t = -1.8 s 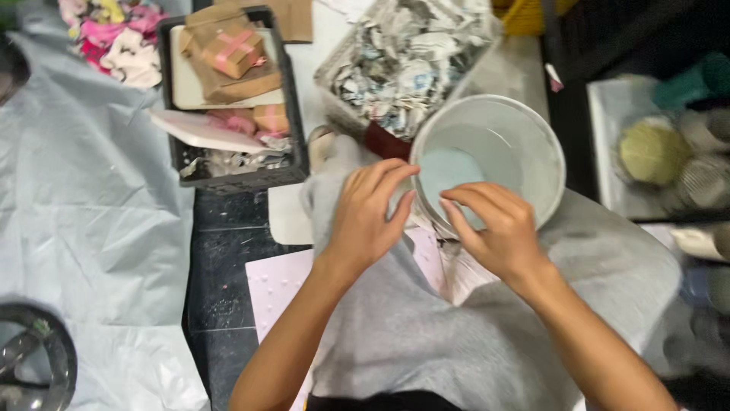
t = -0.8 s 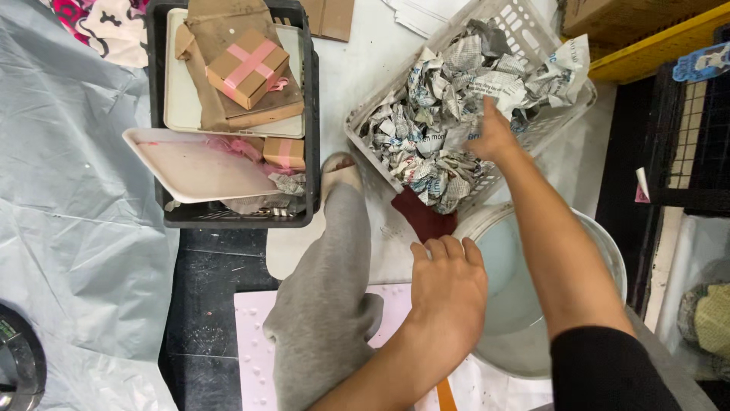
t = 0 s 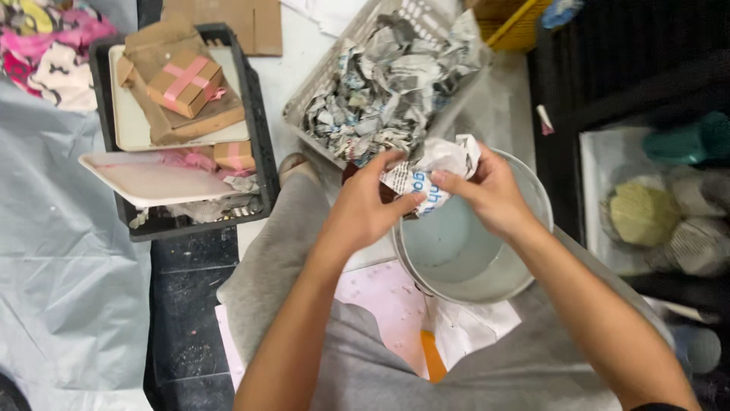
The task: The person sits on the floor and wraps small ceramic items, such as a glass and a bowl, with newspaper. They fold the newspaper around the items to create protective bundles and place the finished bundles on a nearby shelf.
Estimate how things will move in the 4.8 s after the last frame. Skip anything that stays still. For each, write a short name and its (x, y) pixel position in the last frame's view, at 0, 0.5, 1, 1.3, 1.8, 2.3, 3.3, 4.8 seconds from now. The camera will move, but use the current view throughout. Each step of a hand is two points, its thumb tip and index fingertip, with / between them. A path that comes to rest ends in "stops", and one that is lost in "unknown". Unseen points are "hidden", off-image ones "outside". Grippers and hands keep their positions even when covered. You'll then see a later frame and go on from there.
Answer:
small crumpled newspaper piece: (431, 174) (486, 259) (411, 305) (413, 317) (408, 227) (394, 109) (375, 99) hidden
large crumpled newspaper sheet with blue and red print: (371, 144) (371, 144) (371, 144) (371, 144) (371, 144) (371, 144) (387, 140) (511, 381)
left hand: (418, 201)/(399, 160) (449, 246)/(448, 243) (427, 287)/(418, 276) (424, 292)/(408, 289) (398, 221)/(384, 222) (367, 107)/(371, 97) (373, 160)/(371, 125) (481, 369)/(493, 330)
right hand: (439, 175)/(439, 151) (529, 287)/(512, 236) (395, 343)/(407, 301) (403, 362)/(399, 325) (433, 258)/(436, 249) (420, 116)/(426, 115) (389, 134)/(389, 123) (538, 386)/(530, 365)

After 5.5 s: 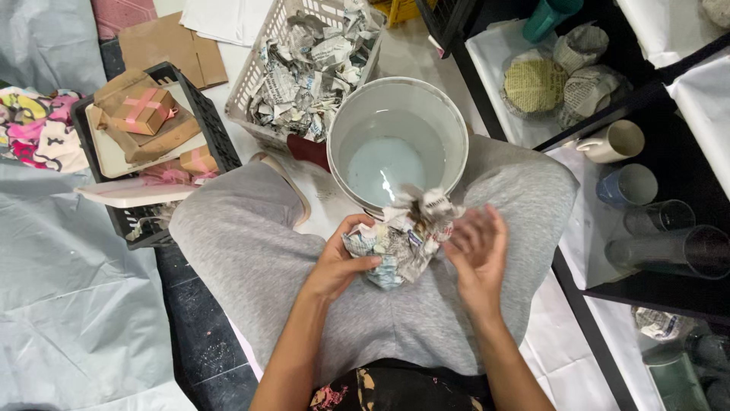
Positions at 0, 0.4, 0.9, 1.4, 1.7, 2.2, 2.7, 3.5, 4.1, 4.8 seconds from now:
large crumpled newspaper sheet with blue and red print: (399, 240) (403, 254) (405, 256) (410, 254) (424, 256) (413, 249) (397, 268) (387, 250) (404, 249) (408, 244)
left hand: (377, 263)/(370, 224) (390, 280)/(391, 250) (388, 268)/(384, 251) (390, 283)/(386, 260) (404, 301)/(406, 281) (372, 249)/(380, 214) (386, 267)/(388, 246) (369, 238)/(374, 223) (396, 261)/(390, 222) (396, 261)/(391, 254)
right hand: (450, 245)/(484, 206) (411, 265)/(414, 229) (428, 278)/(428, 266) (429, 285)/(427, 266) (433, 261)/(431, 249) (430, 264)/(434, 247) (422, 259)/(427, 238) (418, 288)/(412, 264) (411, 271)/(412, 254) (426, 265)/(426, 252)

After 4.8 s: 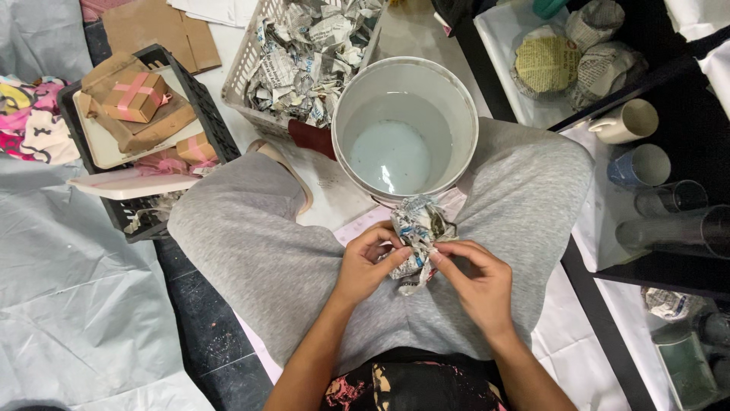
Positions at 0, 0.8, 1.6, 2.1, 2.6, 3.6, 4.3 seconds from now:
left hand: (406, 253)/(401, 247) (411, 253)/(410, 242) (411, 252)/(408, 247) (413, 255)/(411, 248) (413, 255)/(412, 249) (405, 249)/(405, 247) (425, 264)/(413, 235)
right hand: (436, 257)/(437, 244) (426, 259)/(428, 248) (432, 254)/(435, 245) (426, 259)/(428, 239) (432, 253)/(431, 243) (446, 240)/(448, 235) (445, 247)/(447, 243)

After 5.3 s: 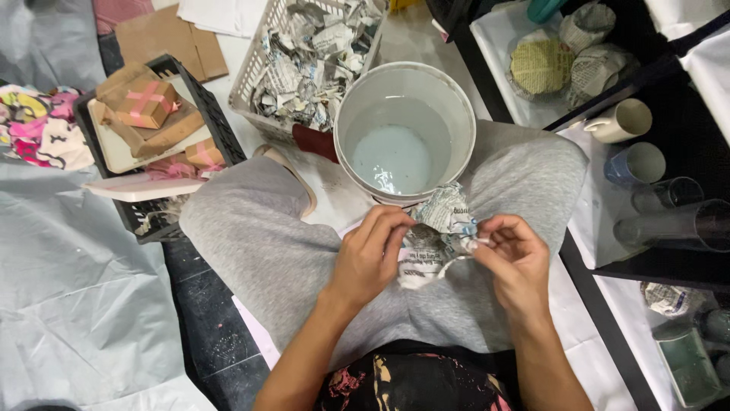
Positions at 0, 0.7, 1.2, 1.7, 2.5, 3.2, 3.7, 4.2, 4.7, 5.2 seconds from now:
large crumpled newspaper sheet with blue and red print: (435, 236) (437, 288) (478, 292) (483, 295) (487, 295) (466, 253) (463, 254) (449, 259) (456, 264) (514, 280)
left hand: (404, 229)/(407, 219) (394, 260)/(392, 250) (411, 263)/(426, 268) (422, 257)/(437, 259) (435, 230)/(436, 202) (432, 242)/(426, 223) (435, 241)/(437, 235) (413, 227)/(413, 212) (429, 211)/(429, 210) (501, 293)/(482, 217)
right hand: (473, 246)/(484, 224) (488, 272)/(495, 225) (580, 291)/(604, 278) (583, 317)/(561, 294) (545, 275)/(538, 239) (539, 269)/(527, 286) (493, 294)/(490, 273) (507, 315)/(499, 286) (513, 331)/(512, 293) (574, 294)/(563, 283)

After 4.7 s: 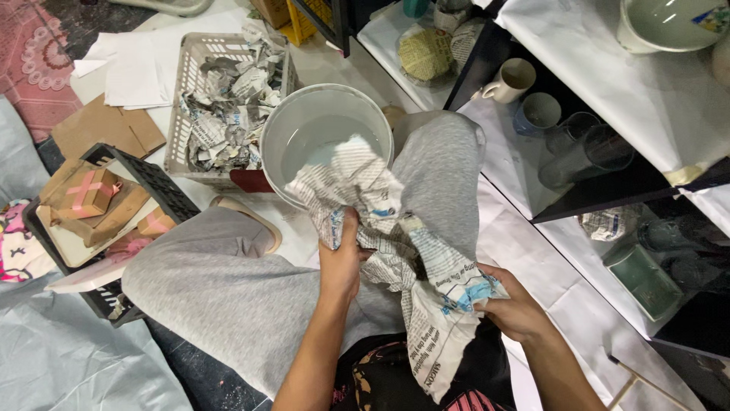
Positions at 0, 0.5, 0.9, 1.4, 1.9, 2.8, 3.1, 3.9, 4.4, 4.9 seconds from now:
large crumpled newspaper sheet with blue and red print: (399, 253) (445, 252) (433, 255) (450, 292) (446, 291) (443, 293) (442, 295) (442, 295) (438, 298) (424, 323)
blue ceramic cup with white pattern: (536, 114) (536, 114) (536, 114) (536, 114) (536, 114) (536, 114) (529, 119) (522, 160) (542, 234) (436, 278)
left hand: (351, 214)/(358, 212) (433, 267)/(400, 204) (403, 262)/(400, 227) (444, 285)/(442, 274) (437, 288)/(435, 274) (407, 268)/(401, 267) (393, 275)/(394, 266) (394, 278)/(396, 268) (390, 277)/(398, 263) (395, 258)/(385, 272)
right hand: (471, 301)/(465, 265) (500, 248)/(492, 242) (483, 279)/(505, 222) (477, 253)/(474, 242) (467, 251)/(472, 230) (484, 175)/(509, 155) (500, 138)/(525, 124) (504, 182)/(510, 173) (531, 276)/(536, 267) (450, 313)/(445, 298)

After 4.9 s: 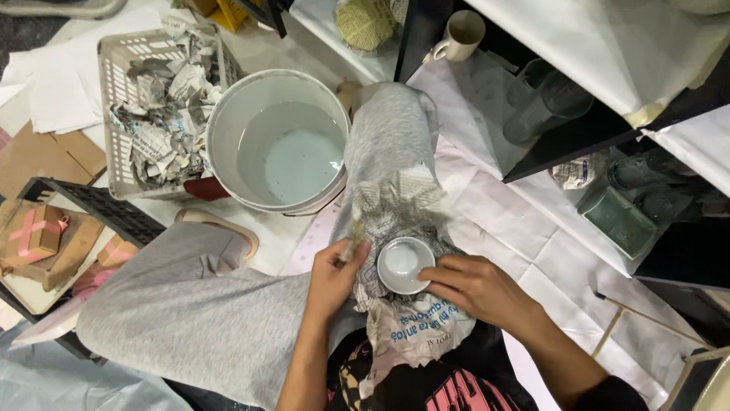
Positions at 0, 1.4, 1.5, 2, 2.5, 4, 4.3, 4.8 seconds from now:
large crumpled newspaper sheet with blue and red print: (408, 306) (418, 307) (421, 304) (416, 270) (405, 293) (334, 316) (331, 317) (327, 309)
blue ceramic cup with white pattern: (405, 265) (414, 273) (415, 274) hidden hidden hidden hidden (310, 303)
left hand: (369, 246)/(362, 261) (418, 322)/(366, 242) (415, 323)/(374, 244) (395, 282)/(382, 249) (365, 277)/(357, 254) (325, 292)/(345, 277) (316, 281)/(341, 269) (331, 279)/(349, 273)
right hand: (430, 293)/(423, 279) (433, 304)/(434, 287) (431, 305)/(431, 286) (479, 255)/(467, 237) (408, 269)/(395, 245) (327, 344)/(285, 300) (335, 325)/(303, 319) (331, 359)/(316, 303)

